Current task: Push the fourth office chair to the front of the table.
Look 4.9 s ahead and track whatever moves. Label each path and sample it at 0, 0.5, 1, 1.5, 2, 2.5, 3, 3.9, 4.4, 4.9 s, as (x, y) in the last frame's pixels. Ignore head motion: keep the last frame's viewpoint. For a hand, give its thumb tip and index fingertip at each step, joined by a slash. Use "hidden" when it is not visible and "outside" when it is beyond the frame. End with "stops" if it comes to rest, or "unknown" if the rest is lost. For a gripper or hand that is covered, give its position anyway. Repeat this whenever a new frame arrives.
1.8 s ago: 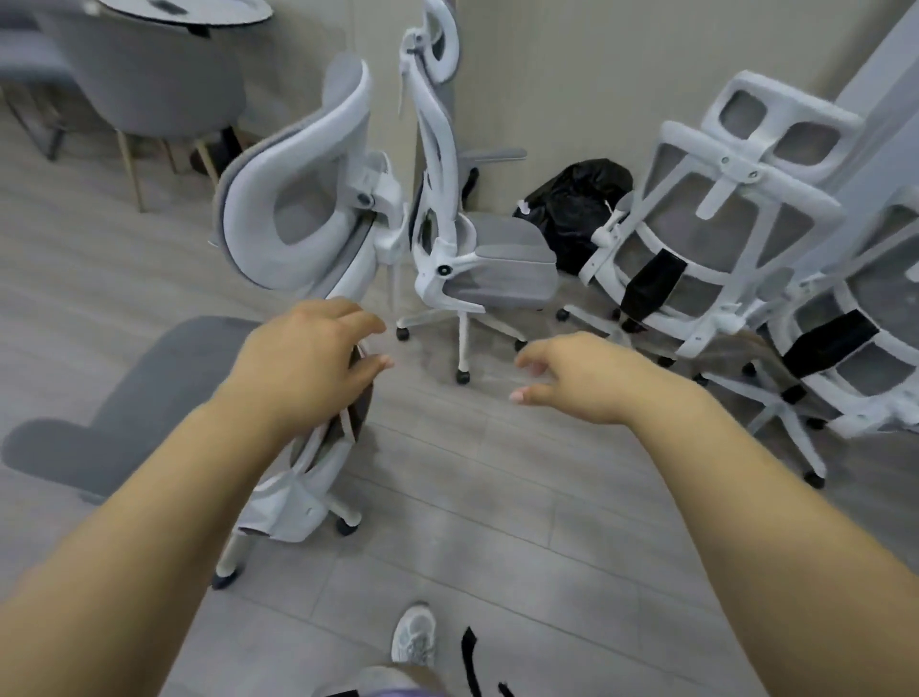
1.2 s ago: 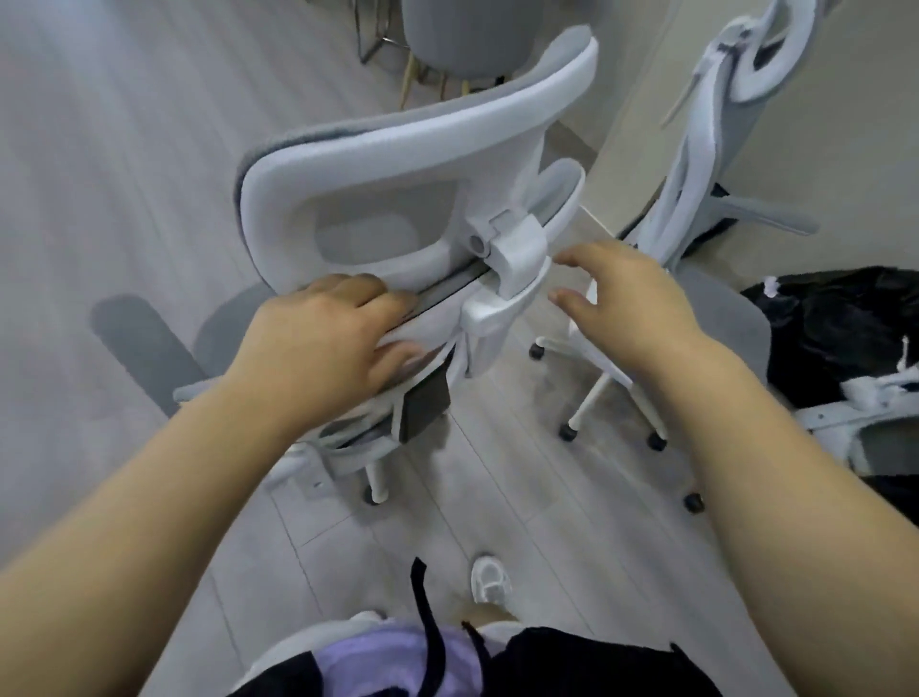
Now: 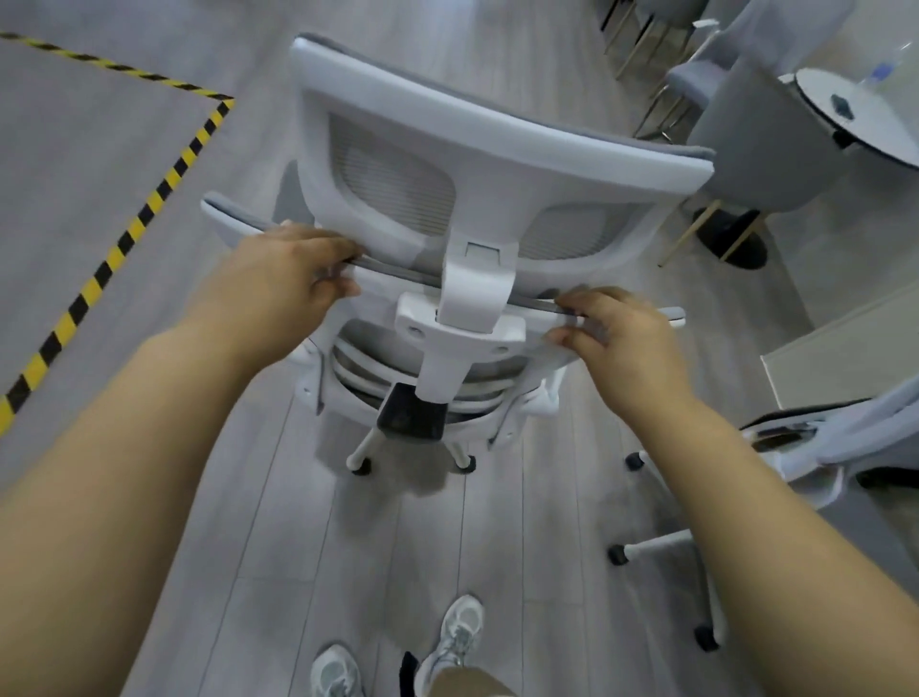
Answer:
white office chair with grey mesh: (438, 352) (282, 306) (88, 222) outside outside outside outside outside outside outside
left hand: (353, 270)/(358, 236) (61, 213)/(64, 176) outside outside outside outside outside outside outside outside
right hand: (551, 330)/(557, 303) (325, 218)/(326, 188) (69, 61)/(65, 39) outside outside outside outside outside outside outside

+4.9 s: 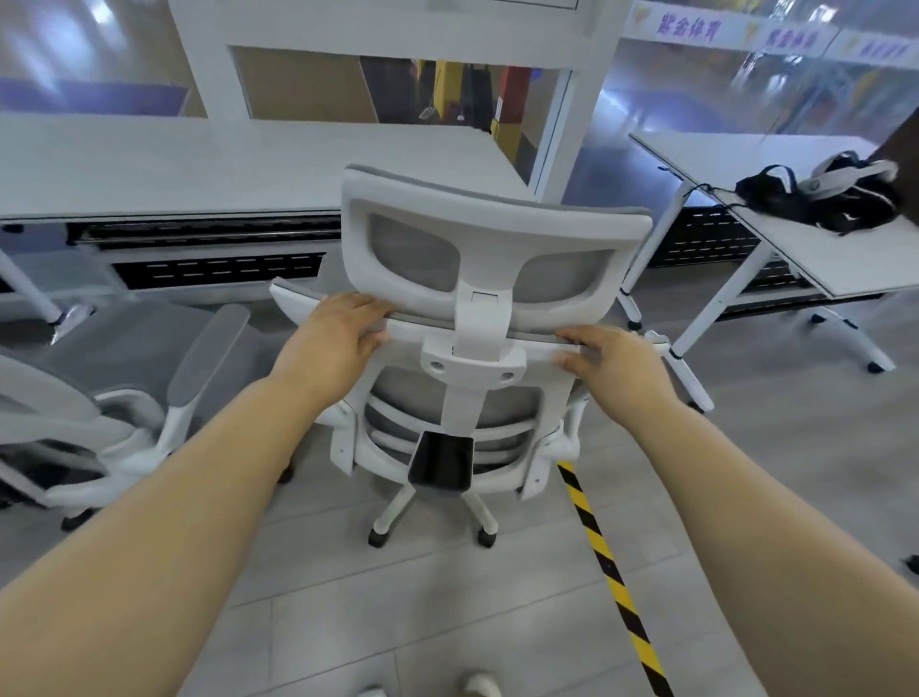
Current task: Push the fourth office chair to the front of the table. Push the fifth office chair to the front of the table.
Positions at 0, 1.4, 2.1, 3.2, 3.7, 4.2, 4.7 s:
white office chair with grey mesh: (457, 400) (556, 379) hidden hidden hidden hidden hidden
left hand: (382, 332)/(389, 304) (340, 488)/(311, 495) unknown
right hand: (558, 352)/(557, 331) (522, 387)/(532, 364) unknown

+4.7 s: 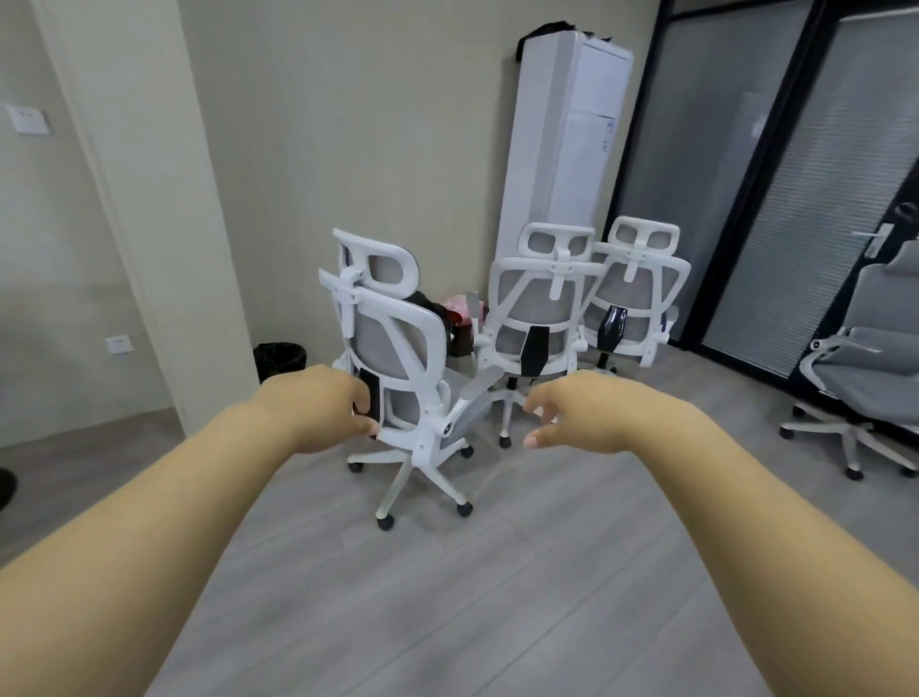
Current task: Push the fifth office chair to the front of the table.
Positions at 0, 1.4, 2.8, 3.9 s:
white office chair with grey mesh: (399, 374) (382, 363) (409, 421) (599, 499)
left hand: (382, 420)/(366, 411) (315, 285)/(322, 275) (347, 314)/(358, 308) (564, 364)/(579, 358)
right hand: (523, 437)/(524, 411) (372, 295)/(380, 284) (410, 343)/(417, 336) (635, 413)/(647, 409)

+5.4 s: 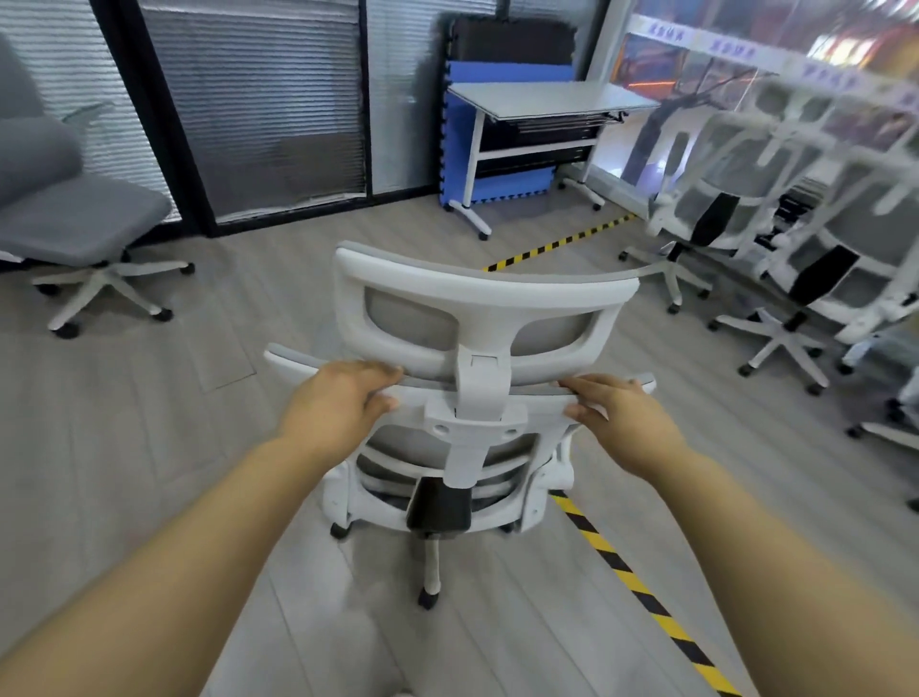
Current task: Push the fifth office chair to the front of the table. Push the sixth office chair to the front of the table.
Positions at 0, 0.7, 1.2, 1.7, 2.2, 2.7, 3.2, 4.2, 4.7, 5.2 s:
white office chair with grey mesh: (457, 453) (529, 340) (564, 299) (587, 275) (587, 268) (595, 250) (584, 242) stops
left hand: (395, 397)/(401, 370) (534, 229)/(537, 219) (581, 184)/(585, 178) (603, 163)/(606, 158) (612, 158)/(615, 153) (611, 171)/(598, 174) (544, 228)/(519, 230) outside unknown
right hand: (571, 399)/(558, 377) (641, 247)/(634, 239) (668, 205)/(661, 200) (681, 184)/(676, 180) (686, 171)/(681, 168) (682, 159)/(666, 153) (585, 191)/(560, 185) (137, 353)/(77, 352) outside unknown

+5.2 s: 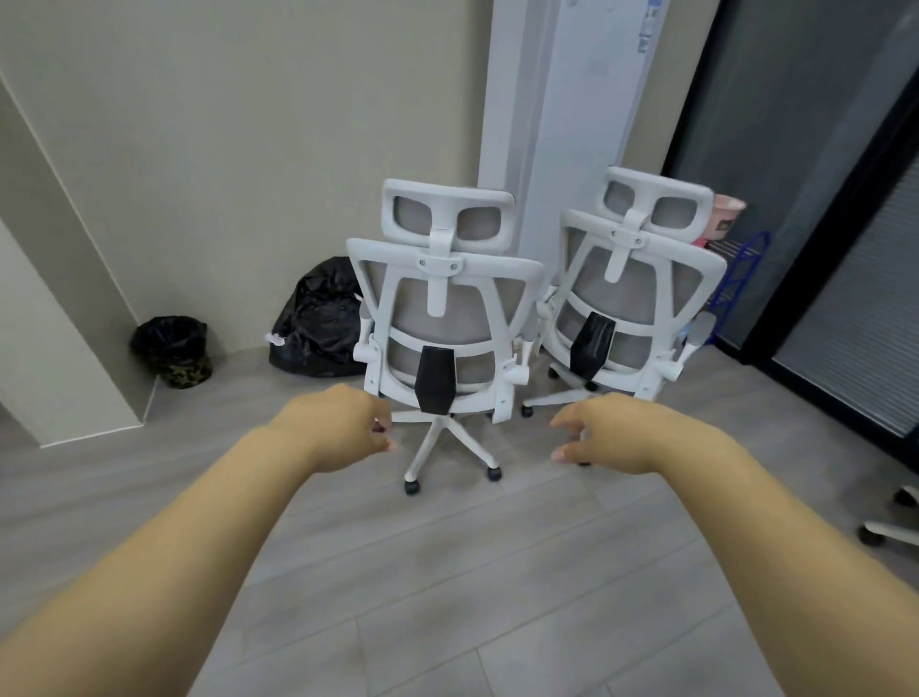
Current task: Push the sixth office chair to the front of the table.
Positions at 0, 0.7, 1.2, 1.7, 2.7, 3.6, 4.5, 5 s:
white office chair with grey mesh: (439, 333) (441, 328) (452, 348) (452, 369) (436, 479) outside hidden hidden
left hand: (397, 436)/(392, 419) (391, 255)/(386, 251) (401, 250)/(404, 243) (392, 266)/(396, 263) (331, 341)/(358, 334) (101, 696)/outside unknown
right hand: (551, 450)/(550, 418) (482, 263)/(487, 254) (475, 260)/(484, 252) (473, 282)/(483, 275) (387, 416)/(422, 418) outside unknown

